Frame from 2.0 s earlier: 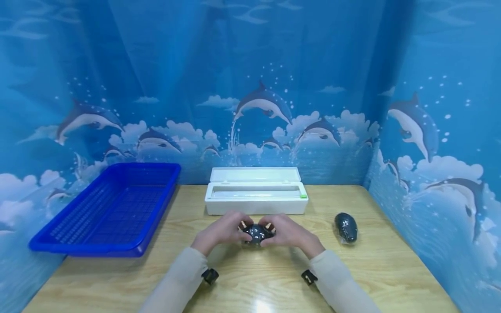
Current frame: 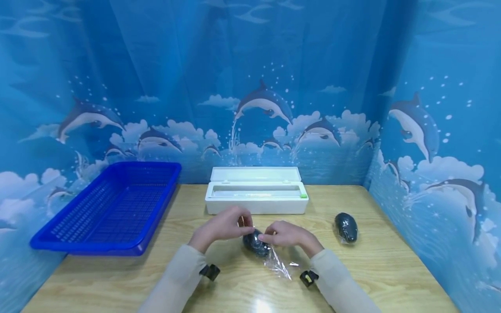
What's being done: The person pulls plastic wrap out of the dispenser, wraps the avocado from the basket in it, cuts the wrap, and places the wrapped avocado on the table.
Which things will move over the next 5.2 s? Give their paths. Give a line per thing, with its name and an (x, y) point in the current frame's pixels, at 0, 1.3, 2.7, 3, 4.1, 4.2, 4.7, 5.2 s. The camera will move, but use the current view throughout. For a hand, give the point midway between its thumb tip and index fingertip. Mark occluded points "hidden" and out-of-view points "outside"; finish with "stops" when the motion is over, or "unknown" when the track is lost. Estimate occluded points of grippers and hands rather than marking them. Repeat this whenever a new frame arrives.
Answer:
dark avocado in plastic wrap: (256, 243) (253, 244) (254, 247) (254, 247) (255, 247) (255, 248) (255, 246) (255, 228)
left hand: (252, 232) (252, 238) (252, 244) (252, 245) (253, 248) (253, 247) (253, 247) (254, 231)
right hand: (261, 242) (257, 235) (254, 246) (252, 249) (255, 250) (255, 249) (255, 250) (255, 230)

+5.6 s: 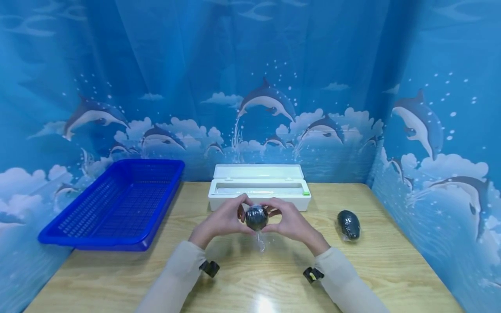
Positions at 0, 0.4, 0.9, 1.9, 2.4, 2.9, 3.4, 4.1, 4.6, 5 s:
dark avocado in plastic wrap: (256, 217) (257, 212) (258, 209) (257, 230) (257, 241) (256, 244) stops
left hand: (254, 222) (256, 215) (259, 206) (252, 217) (252, 231) (254, 234) (252, 232) (253, 232) stops
right hand: (258, 219) (260, 214) (265, 210) (262, 225) (264, 234) (258, 238) (259, 231) (258, 232) (260, 228) (259, 232)

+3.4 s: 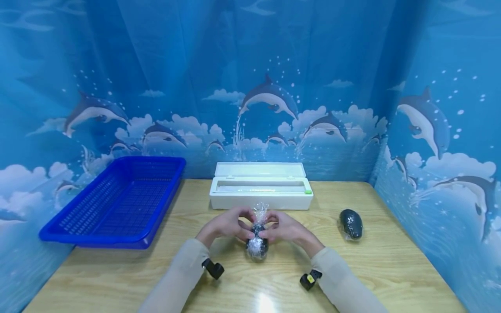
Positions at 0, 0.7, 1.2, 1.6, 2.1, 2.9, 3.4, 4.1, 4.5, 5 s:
dark avocado in plastic wrap: (258, 242) (257, 241) (257, 243) (258, 245) (258, 245) (258, 245) (258, 246) (257, 246) (258, 238) (259, 225)
left hand: (254, 231) (254, 231) (256, 231) (256, 235) (255, 236) (254, 237) (253, 237) (253, 237) (254, 232) (252, 215)

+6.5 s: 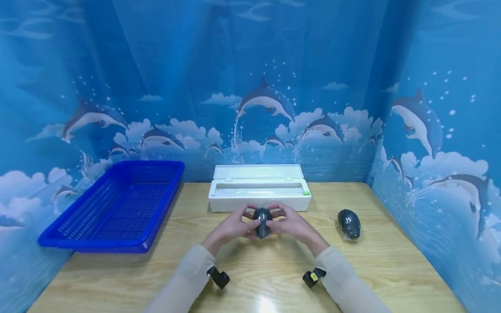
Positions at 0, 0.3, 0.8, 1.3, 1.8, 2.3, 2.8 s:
dark avocado in plastic wrap: (262, 223) (266, 222) (287, 220) (311, 220) (321, 222) (326, 223) (329, 225)
left hand: (259, 216) (264, 216) (284, 213) (307, 212) (317, 215) (322, 217) (326, 218)
right hand: (266, 216) (270, 213) (289, 212) (312, 212) (322, 213) (327, 214) (331, 205)

